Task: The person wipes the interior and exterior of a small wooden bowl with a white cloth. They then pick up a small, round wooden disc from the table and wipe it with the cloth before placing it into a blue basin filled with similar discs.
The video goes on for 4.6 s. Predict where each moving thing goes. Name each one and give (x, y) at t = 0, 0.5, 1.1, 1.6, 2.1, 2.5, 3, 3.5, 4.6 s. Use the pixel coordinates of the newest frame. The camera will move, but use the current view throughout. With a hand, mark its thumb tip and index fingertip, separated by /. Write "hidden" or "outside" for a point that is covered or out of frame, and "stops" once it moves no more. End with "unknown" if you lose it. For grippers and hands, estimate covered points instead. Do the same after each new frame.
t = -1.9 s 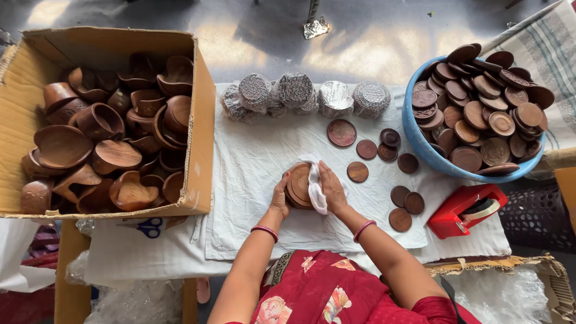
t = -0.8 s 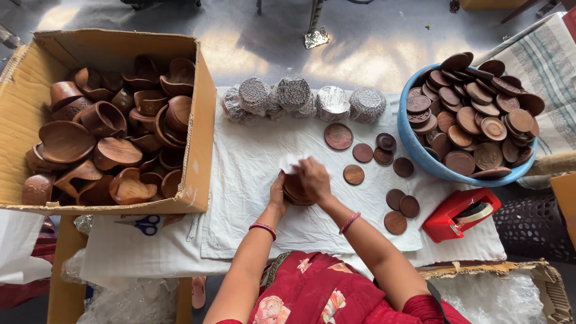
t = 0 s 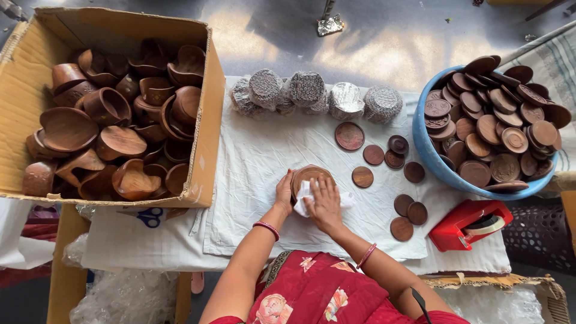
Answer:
small wooden bowl: (311, 184) (298, 162) (296, 167) (294, 169) (303, 168) stops
white wiping cloth: (307, 196) (302, 169) (303, 159) (302, 156) (317, 183) (305, 150) (313, 172) (297, 176) hidden
left hand: (289, 170)/(298, 169) (275, 154)/(282, 152) (280, 157)/(284, 156) (274, 154)/(285, 154) (271, 156)/(289, 160) (285, 157)/(287, 158) (272, 153)/(284, 155) (275, 154)/(286, 156) (272, 154)/(289, 153)
right hand: (307, 195)/(315, 176) (301, 171)/(306, 169) (306, 161)/(307, 146) (283, 142)/(284, 130) (279, 172)/(281, 167) (307, 146)/(311, 136) (280, 151)/(284, 133) (295, 173)/(300, 154) (280, 168)/(284, 146)

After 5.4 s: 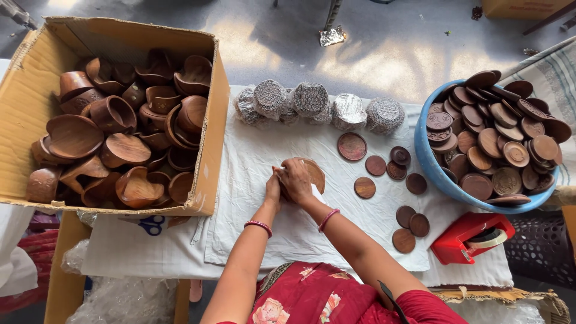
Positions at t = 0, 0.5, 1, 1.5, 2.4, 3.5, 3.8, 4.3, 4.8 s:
white wiping cloth: (316, 192) (297, 183) (310, 195) (290, 193) (297, 187) (318, 204) (303, 211) (308, 204) (305, 171)
left hand: (275, 168)/(287, 168) (271, 167)/(284, 168) (271, 166)/(284, 168) (274, 166)/(289, 167) (275, 166)/(288, 166) (313, 213)/(306, 198) (301, 207)/(296, 171) (306, 206)/(283, 166) (307, 203)/(284, 166)
right hand: (276, 169)/(282, 165) (292, 198)/(291, 185) (298, 179)/(309, 158) (271, 165)/(278, 148) (279, 159)/(286, 158) (311, 161)/(317, 159) (297, 193)/(302, 178) (298, 193)/(292, 189) (299, 186)/(308, 174)

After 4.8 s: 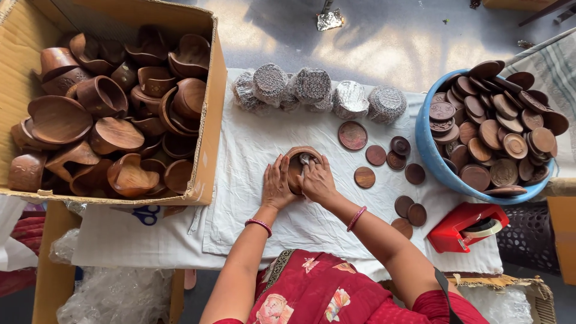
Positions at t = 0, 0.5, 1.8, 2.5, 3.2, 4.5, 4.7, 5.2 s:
white wiping cloth: (305, 161) (297, 161) (298, 166) (296, 170) (311, 168) hidden hidden hidden
left hand: (306, 194)/(285, 155) (308, 196)/(283, 154) (310, 199)/(281, 156) (309, 203)/(285, 155) (308, 204)/(287, 160) (309, 205)/(291, 166) (310, 206)/(288, 165) (306, 200)/(326, 156)
right hand: (299, 176)/(308, 164) (295, 181)/(291, 176) (306, 187)/(295, 184) (304, 185)/(287, 176) (294, 183)/(286, 176) (294, 176)/(293, 172) (306, 182)/(309, 183) (302, 176)/(301, 165)

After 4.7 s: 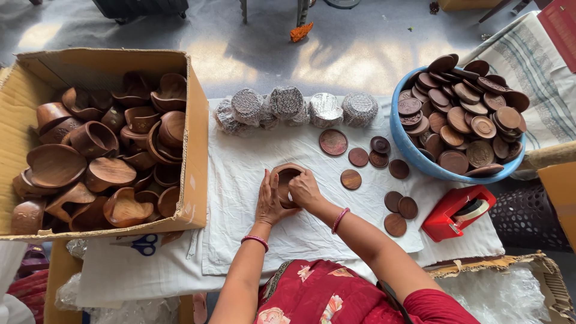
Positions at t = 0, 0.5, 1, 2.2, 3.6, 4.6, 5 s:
small wooden bowl: (289, 185) (296, 177) (301, 177) (305, 173) (292, 164) (289, 178) (296, 176)
left hand: (301, 209)/(274, 173) (295, 203)/(305, 158) (310, 164)/(307, 151) (300, 160)/(289, 149) (290, 157)/(281, 148) (297, 170)/(294, 155) (296, 166)/(294, 151)
right hand: (296, 188)/(298, 189) (289, 182)/(286, 172) (303, 179)/(303, 165) (289, 194)/(294, 187) (288, 174)/(281, 173) (285, 207)/(286, 194) (285, 191)/(281, 181)

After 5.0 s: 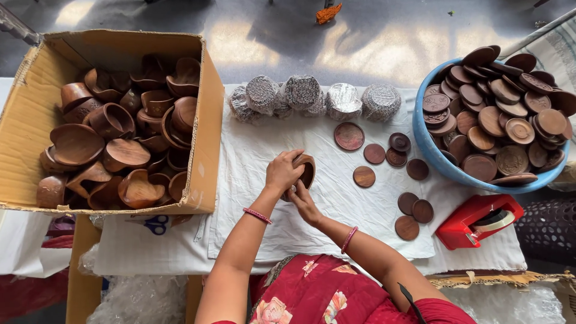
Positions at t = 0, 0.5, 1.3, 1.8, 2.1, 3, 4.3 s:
small wooden bowl: (301, 175) (303, 172) (292, 175) (287, 182) (287, 182) (292, 179) (297, 172)
white wiping cloth: hidden hidden (304, 190) (283, 169) (296, 174) (314, 171) (301, 172)
left hand: (303, 165)/(302, 149) (304, 173)/(297, 150) (296, 161)/(290, 152) (275, 166)/(274, 162) (274, 167)/(272, 163) (299, 160)/(295, 154) (276, 165)/(289, 161)
right hand: (290, 189)/(286, 179) (286, 192)/(290, 179) (295, 185)/(298, 183) (279, 187)/(276, 183) (292, 182)/(293, 183) (301, 187)/(295, 172) (292, 183)/(298, 179)

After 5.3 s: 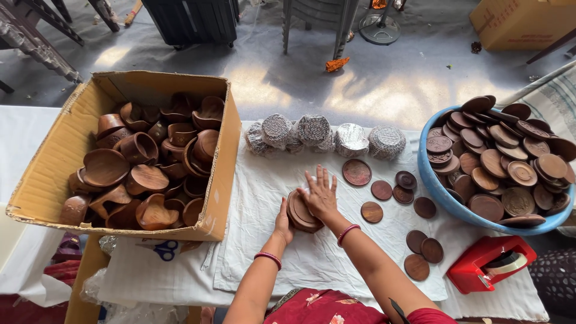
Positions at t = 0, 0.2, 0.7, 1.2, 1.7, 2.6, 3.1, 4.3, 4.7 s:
white wiping cloth: hidden hidden (310, 185) (306, 199) (317, 209) (313, 192) (309, 197) (323, 199) hidden
left hand: (283, 197)/(296, 197) (280, 196)/(294, 195) (283, 196)/(296, 196) (281, 197)/(295, 191) (284, 199)/(297, 193) (286, 200)/(301, 200) (288, 197)/(298, 196) (290, 197)/(302, 195) (294, 199)/(298, 195)
right hand: (297, 190)/(306, 170) (307, 201)/(316, 181) (304, 185)/(314, 166) (283, 211)/(290, 188) (279, 205)/(285, 183) (279, 198)/(286, 196) (301, 209)/(307, 195) (288, 190)/(292, 185) (312, 205)/(318, 190)

